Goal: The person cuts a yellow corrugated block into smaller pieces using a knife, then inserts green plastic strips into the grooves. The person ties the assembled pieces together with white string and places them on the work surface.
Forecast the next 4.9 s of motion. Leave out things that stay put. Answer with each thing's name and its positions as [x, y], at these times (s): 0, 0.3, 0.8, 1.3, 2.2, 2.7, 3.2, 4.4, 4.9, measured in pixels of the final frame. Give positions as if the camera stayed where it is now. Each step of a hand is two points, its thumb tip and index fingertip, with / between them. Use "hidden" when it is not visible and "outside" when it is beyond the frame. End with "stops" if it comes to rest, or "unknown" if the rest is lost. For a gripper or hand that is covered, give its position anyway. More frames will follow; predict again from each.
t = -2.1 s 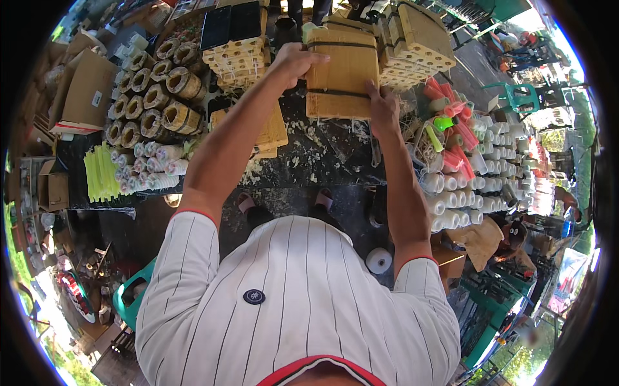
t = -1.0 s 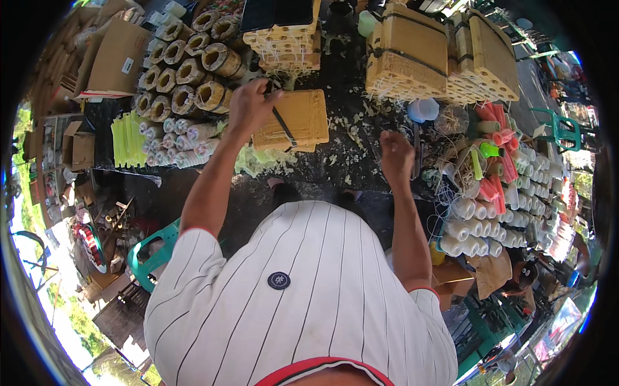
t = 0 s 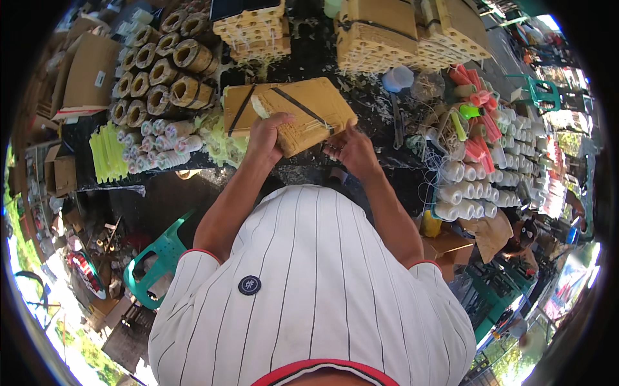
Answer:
yellow grooved mold half: [304, 114] [320, 108] [324, 100] [323, 104] [305, 131] [339, 133] [328, 140] [313, 134] [329, 134]
yellow grooved mold half: [303, 119] [318, 113] [321, 104] [326, 101] [305, 134] [344, 136] [334, 144] [318, 137] [333, 137]
black rubber strap: [302, 107] [320, 102] [321, 102] [309, 50] hidden hidden hidden hidden hidden
flat metal scraper blade: hidden hidden hidden hidden [370, 119] [357, 148] [362, 143] [349, 139] [369, 143]
left hand: [293, 117]/[291, 105] [318, 104]/[309, 95] [325, 81]/[310, 80] [307, 75]/[315, 80] [294, 157]/[294, 131] [321, 160]/[337, 124] [308, 164]/[322, 135] [292, 159]/[300, 128] [310, 158]/[325, 133]
right hand: [349, 124]/[337, 128] [335, 129]/[329, 133] [326, 138]/[331, 141] [328, 43]/[323, 53] [367, 125]/[378, 118] [372, 158]/[370, 142] [363, 127]/[364, 130] [344, 122]/[347, 129] [371, 121]/[365, 134]

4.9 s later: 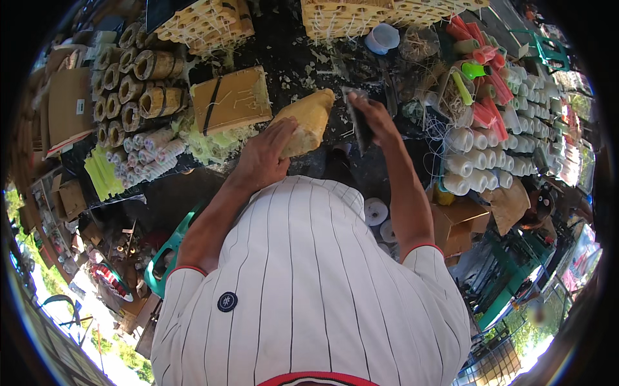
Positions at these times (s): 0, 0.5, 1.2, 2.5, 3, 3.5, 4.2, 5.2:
yellow grooved mold half: [302, 122] [301, 129] [291, 137] [293, 144] [297, 147] [305, 110] [304, 117] [298, 115]
yellow grooved mold half: [305, 125] [302, 134] [291, 141] [292, 149] [297, 151] [310, 113] [307, 121] [298, 111]
flat metal scraper blade: [357, 120] [346, 143] [326, 140] [312, 123] [305, 126] [356, 96] [328, 119] [342, 121]
left hand: [284, 152]/[293, 124] [291, 153]/[311, 142] [269, 136]/[284, 130] [244, 135]/[275, 127] [264, 116]/[279, 115] [296, 142]/[290, 107] [303, 142]/[298, 109] [275, 130]/[272, 105]
right hand: [349, 97]/[350, 110] [325, 125]/[344, 134] [306, 123]/[334, 129] [282, 103]/[311, 114] [285, 101]/[312, 108] [349, 72]/[366, 92] [302, 105]/[338, 105] [343, 102]/[329, 90]

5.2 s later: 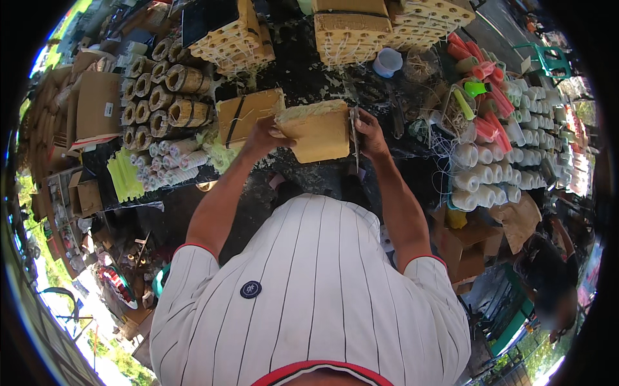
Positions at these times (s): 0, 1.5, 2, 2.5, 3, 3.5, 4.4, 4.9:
yellow grooved mold half: [315, 132] [313, 155] stops
yellow grooved mold half: [315, 128] [315, 159] stops
flat metal scraper blade: [355, 138] [333, 155] [337, 170] [333, 165] [333, 158] [335, 151] [331, 154] [327, 148]
left hand: [294, 144]/[292, 122] [311, 169]/[313, 151] [310, 166]/[309, 148] [309, 165]/[309, 147] [310, 171]/[311, 149] stops
right hand: [355, 120]/[343, 110] [339, 173]/[339, 160] [348, 192]/[346, 167] [344, 187]/[343, 166] [342, 180]/[341, 163] [341, 171]/[343, 164] [339, 167]/[342, 163] [332, 162]/[332, 157]

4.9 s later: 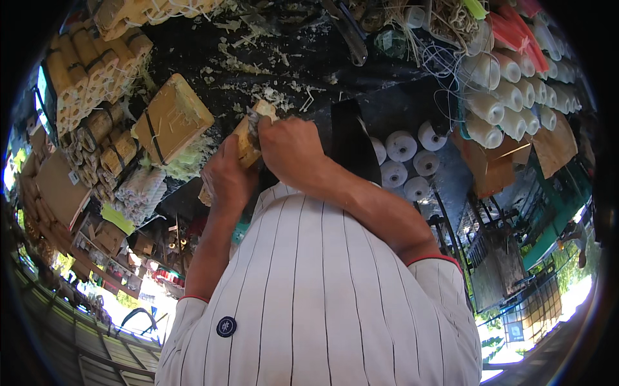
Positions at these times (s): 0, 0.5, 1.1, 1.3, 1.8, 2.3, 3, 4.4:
yellow grooved mold half: [242, 141] [245, 143] [243, 143] [239, 141] [218, 149] [222, 139] [221, 138] [222, 132]
yellow grooved mold half: [247, 145] [247, 147] [237, 157] [232, 159] [200, 190] [210, 177] [210, 177] [214, 170]
flat metal scraper blade: [255, 125] [267, 124] [304, 64] [328, 59] [323, 47] [305, 96] [304, 101] [286, 93]
left hand: [252, 160]/[240, 138] [253, 159]/[242, 136] [247, 159]/[236, 130] [225, 184]/[211, 161] [217, 166]/[201, 143] [242, 139]/[189, 132] [216, 149]/[191, 144] [217, 141]/[189, 141]
right hand: [270, 141]/[269, 132] [280, 126]/[282, 126] [297, 60]/[301, 43] [317, 48]/[327, 41] [319, 38]/[325, 32] [311, 103]/[313, 90] [295, 108]/[311, 92] [280, 109]/[291, 68]

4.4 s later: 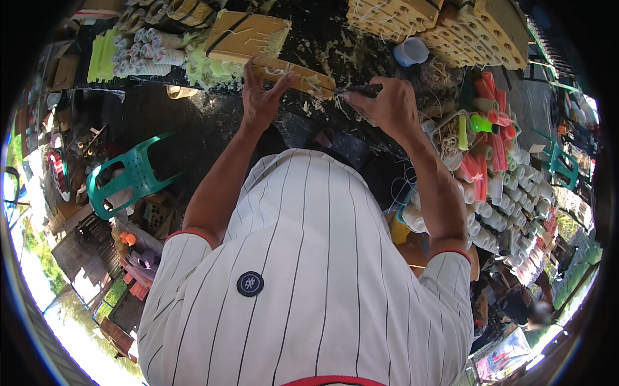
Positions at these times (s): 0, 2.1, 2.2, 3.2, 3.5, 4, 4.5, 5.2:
yellow grooved mold half: [294, 75] [225, 102] [225, 99] [255, 46] [261, 55] [266, 52] [264, 50] [270, 47]
yellow grooved mold half: [294, 81] [336, 77] [335, 79] [328, 71] stops
light green candle stick: hidden [217, 76] [218, 75] [244, 34] [253, 31] [266, 24] [266, 16] [292, 24]
light green candle stick: hidden [225, 90] [226, 87] [258, 40] [275, 37] [261, 46] [259, 43] [271, 38]
left hand: [293, 75]/[264, 57] [190, 131]/[192, 98] [191, 126]/[194, 94] [241, 75]/[243, 58] [248, 72]/[249, 55] [249, 63]/[247, 47] [244, 60]/[234, 36] [247, 56]/[240, 29]
right hand: [350, 97]/[370, 88] [369, 54]/[360, 59] [367, 58]/[361, 61] [222, 59]/[231, 67] [244, 45]/[252, 56] [250, 34]/[255, 45] [251, 24]/[254, 28] [309, 44]/[328, 39]

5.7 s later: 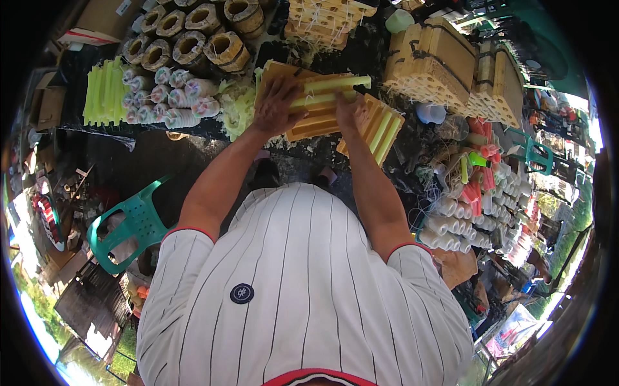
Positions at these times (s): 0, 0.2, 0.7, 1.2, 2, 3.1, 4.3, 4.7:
light green candle stick: [337, 84] [337, 84] [337, 84] [339, 71] [360, 74] [379, 97] [373, 106] [379, 104]
light green candle stick: [322, 98] [320, 86] [362, 103] [367, 84] [401, 93] [405, 123] [397, 141] [398, 136]
long dark knife: hidden hidden hidden hidden hidden hidden [412, 150] [422, 174]
left hand: [304, 112]/[299, 85] [303, 107]/[298, 81] [301, 108]/[297, 78] [338, 51]/[338, 49] [422, 29]/[418, 34] [384, 117]/[375, 112] stops
right hand: [336, 91]/[350, 93] [332, 75]/[351, 73] [387, 96]/[391, 99] [390, 107]/[387, 110] [398, 143]/[388, 126] [404, 138]/[400, 141] [398, 161]/[404, 158] [409, 187]/[405, 183]

